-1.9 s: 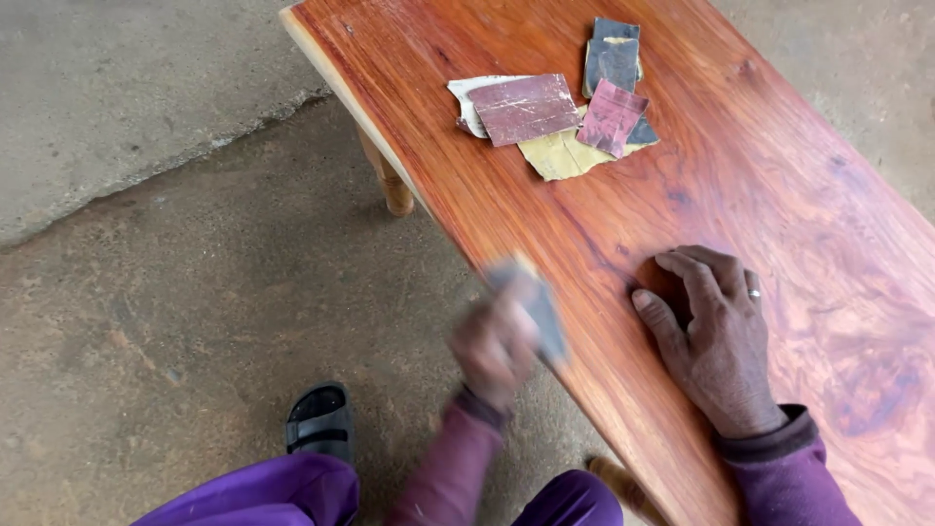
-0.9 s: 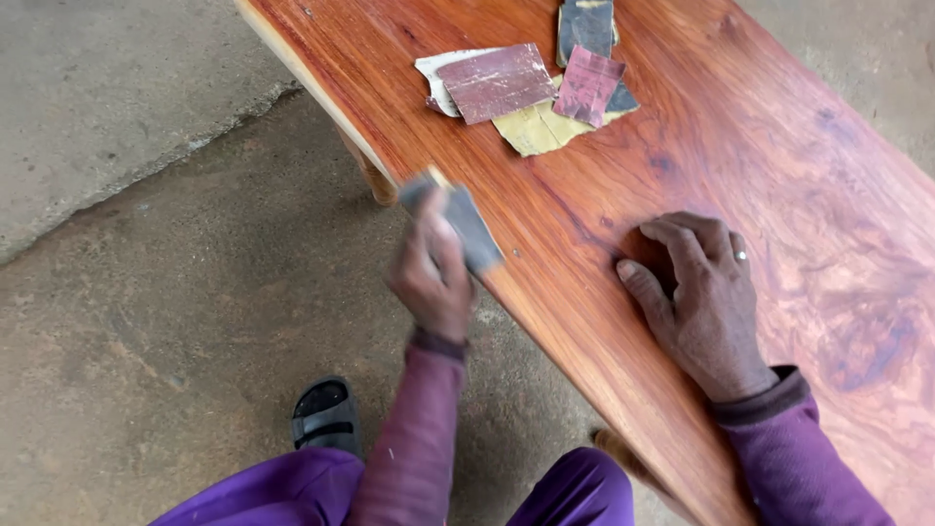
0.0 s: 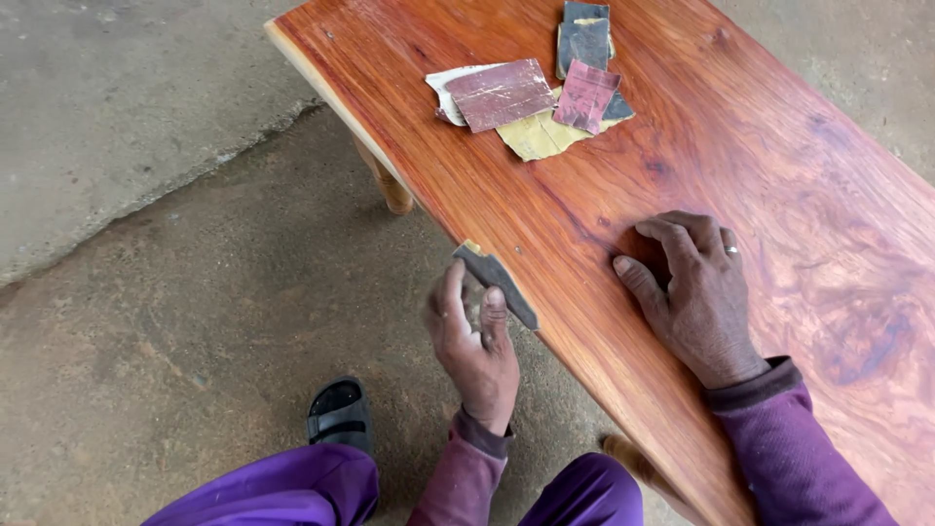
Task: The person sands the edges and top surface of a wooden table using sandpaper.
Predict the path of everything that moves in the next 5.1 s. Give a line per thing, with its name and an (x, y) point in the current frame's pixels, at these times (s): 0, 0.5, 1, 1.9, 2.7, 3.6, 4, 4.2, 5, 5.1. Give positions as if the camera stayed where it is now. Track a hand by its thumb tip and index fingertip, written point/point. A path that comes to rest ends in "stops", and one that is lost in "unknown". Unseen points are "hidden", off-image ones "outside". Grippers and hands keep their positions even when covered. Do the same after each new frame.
folded grey sandpaper piece: (497, 283) (517, 302) (530, 303) (372, 130) (326, 65) (340, 70) (352, 88) (325, 50) (322, 70) (321, 69)
left hand: (494, 294)/(465, 262) (509, 295)/(520, 300) (501, 258)/(501, 277) (349, 85)/(339, 115) (295, 15)/(286, 50) (314, 26)/(288, 46) (319, 31)/(301, 57) (303, 3)/(278, 37) (315, 23)/(268, 23) (314, 21)/(270, 22)
right hand: (619, 263)/(644, 229) (620, 263)/(646, 228) (623, 268)/(645, 232) (619, 269)/(643, 232) (546, 340)/(530, 296) (558, 345)/(536, 285) (545, 332)/(554, 259) (557, 309)/(580, 243) (462, 256)/(507, 197) (400, 214)/(429, 160)

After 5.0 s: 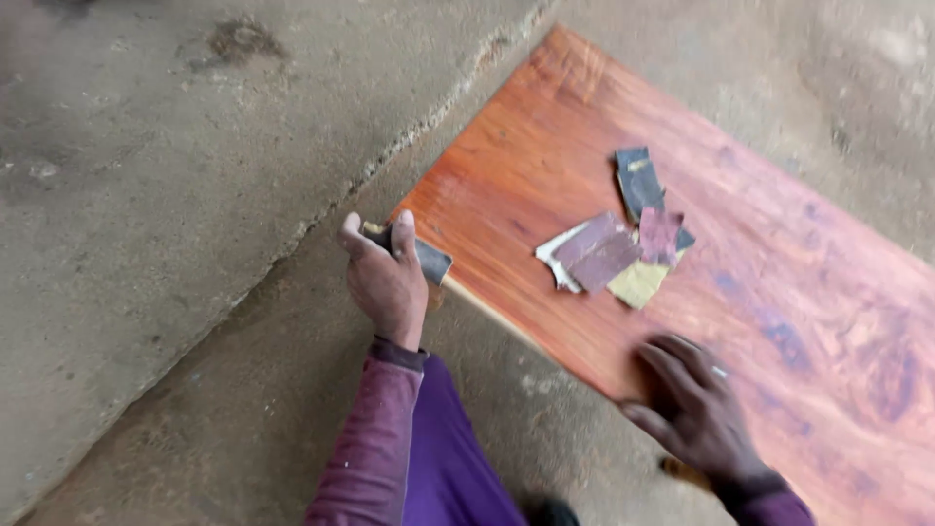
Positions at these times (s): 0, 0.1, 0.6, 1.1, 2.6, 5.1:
folded grey sandpaper piece: (416, 253) (414, 252) (415, 248) (427, 266) (454, 291) (701, 311)
pile of assorted sandpaper scraps: (621, 241) (621, 241) (621, 241) (683, 226) (786, 282) (786, 282)
left hand: (406, 215)/(349, 218) (405, 214)/(349, 216) (398, 221)/(383, 235) (419, 238)/(411, 263) (442, 274)/(444, 297) (630, 288)/(638, 292)
right hand: (618, 409)/(640, 347) (559, 389)/(572, 335) (505, 333)/(498, 302) (603, 273)/(605, 224) (642, 335)/(637, 287) (757, 298)/(756, 280)

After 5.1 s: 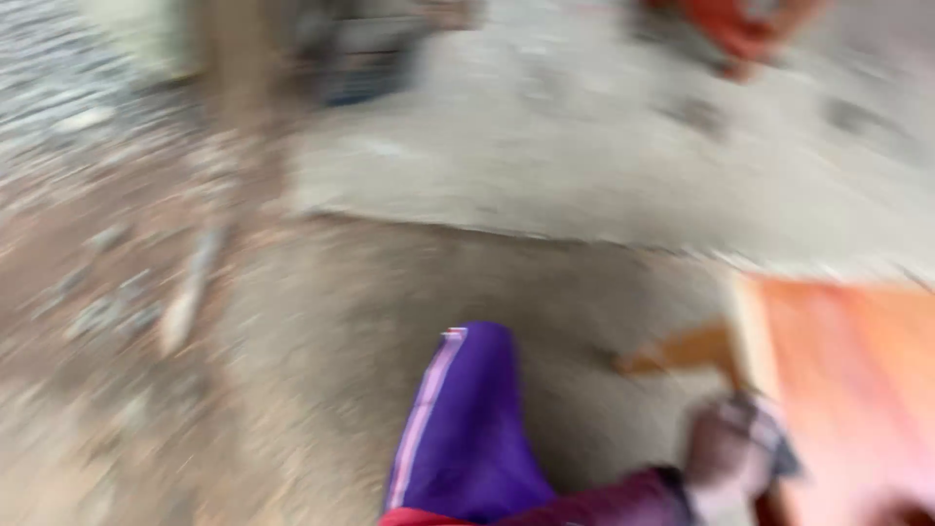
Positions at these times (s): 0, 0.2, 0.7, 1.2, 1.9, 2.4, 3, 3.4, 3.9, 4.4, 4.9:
folded grey sandpaper piece: (771, 435) (612, 355) (524, 286) (525, 287) (535, 313) (516, 260) (535, 191) (559, 228) (560, 210) (519, 189) (522, 198)
left hand: (693, 372)/(702, 384) (595, 335)/(610, 346) (505, 269)/(508, 270) (495, 237)/(492, 256) (540, 265)/(512, 245) (527, 216)/(510, 196) (589, 256)/(546, 202) (585, 297)/(565, 236) (594, 279)/(570, 232) (539, 236)/(532, 222) (519, 227)/(522, 214)
right hand: (855, 460)/(861, 439) (736, 384)/(743, 361) (668, 344)/(682, 314) (668, 345)/(685, 315) (673, 346)/(685, 315) (673, 348)/(686, 317) (675, 350)/(689, 316) (694, 347)/(692, 320) (700, 347)/(695, 319) (691, 350)/(695, 324) (687, 353)/(693, 328)

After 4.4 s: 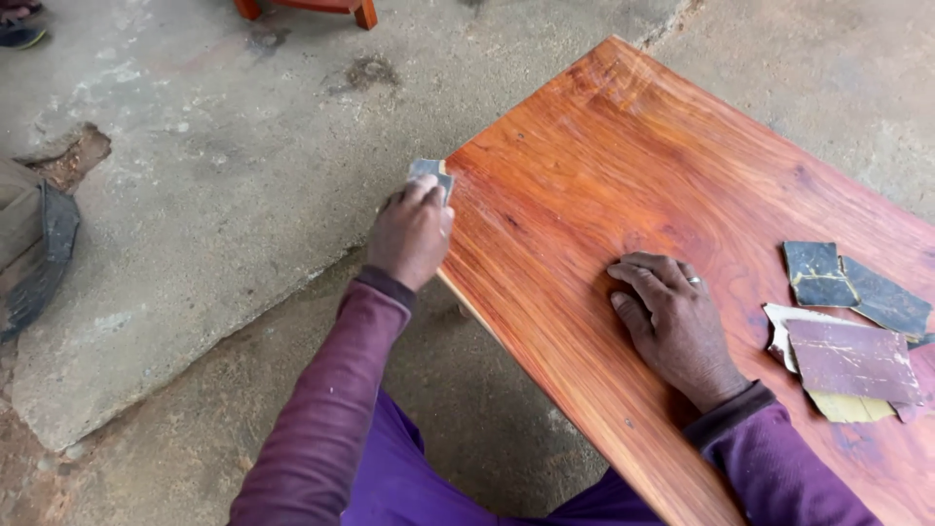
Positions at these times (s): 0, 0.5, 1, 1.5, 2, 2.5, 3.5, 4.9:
folded grey sandpaper piece: (430, 181) (433, 189) (427, 189) (443, 224) (613, 347) (611, 284) (552, 221) (748, 295)
pile of assorted sandpaper scraps: (847, 339) (847, 339) (847, 339) (847, 339) (847, 339) (847, 339) (930, 441) outside
left hand: (461, 221)/(453, 209) (438, 218)/(440, 205) (433, 224)/(435, 212) (456, 263)/(451, 242) (625, 417)/(599, 344) (627, 357)/(611, 298) (589, 274)/(580, 273) (736, 347)/(730, 338)
right hand: (619, 296)/(618, 269) (614, 300)/(617, 273) (616, 297)/(619, 272) (613, 294)/(618, 271) (650, 297)/(650, 269) (732, 449)/(733, 407) (849, 427)/(869, 372) (929, 461)/outside

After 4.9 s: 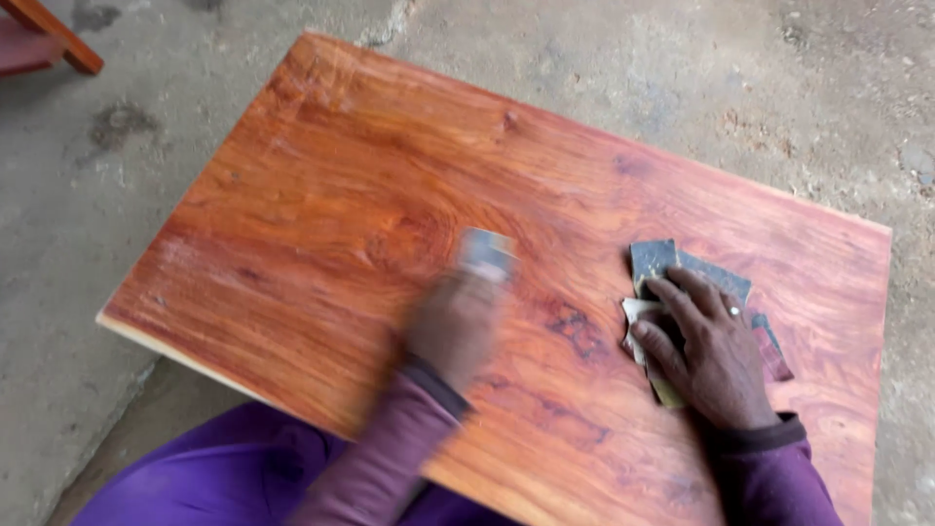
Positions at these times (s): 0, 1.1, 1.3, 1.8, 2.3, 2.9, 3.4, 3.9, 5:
folded grey sandpaper piece: (486, 256) (306, 213) (421, 249) (396, 223) (286, 204) (383, 264) (364, 279) (368, 301) (331, 287)
left hand: (492, 305)/(488, 298) (359, 245)/(347, 244) (440, 297)/(427, 277) (421, 256)/(411, 246) (349, 237)/(337, 243) (390, 308)/(382, 292) (353, 311)/(340, 300) (358, 344)/(354, 328) (322, 316)/(317, 313)

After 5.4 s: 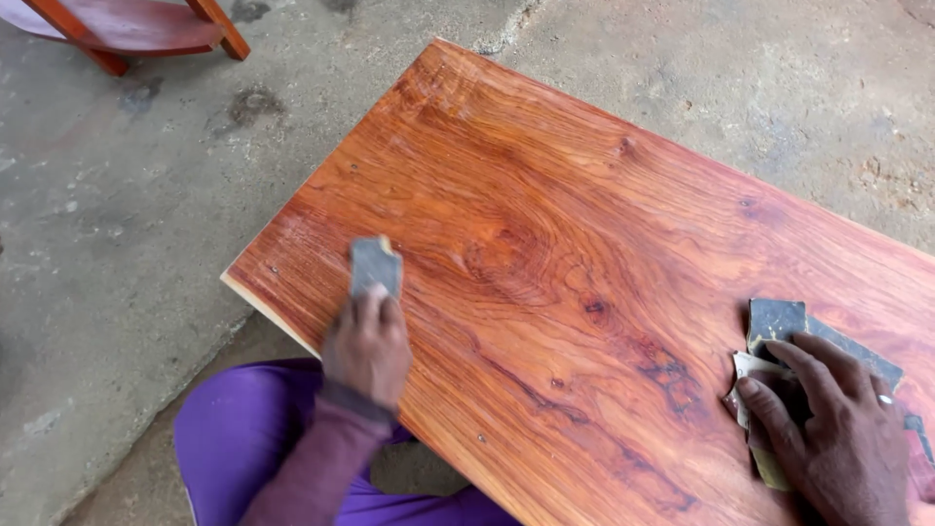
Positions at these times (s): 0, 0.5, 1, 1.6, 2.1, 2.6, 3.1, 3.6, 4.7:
folded grey sandpaper piece: (375, 269) (381, 289) (396, 296) (461, 360) (442, 371) (567, 344) (614, 347) (620, 309) (490, 238)
pile of assorted sandpaper scraps: (818, 387) (813, 386) (811, 381) (810, 386) (804, 387) (811, 397) (805, 402) (804, 397) (810, 395)
left hand: (373, 296)/(368, 292) (381, 313)/(374, 308) (397, 337)/(390, 328) (432, 381)/(425, 358) (412, 398)/(409, 381) (532, 347)/(524, 331) (584, 343)/(573, 328) (604, 327)/(592, 323) (485, 277)/(473, 276)

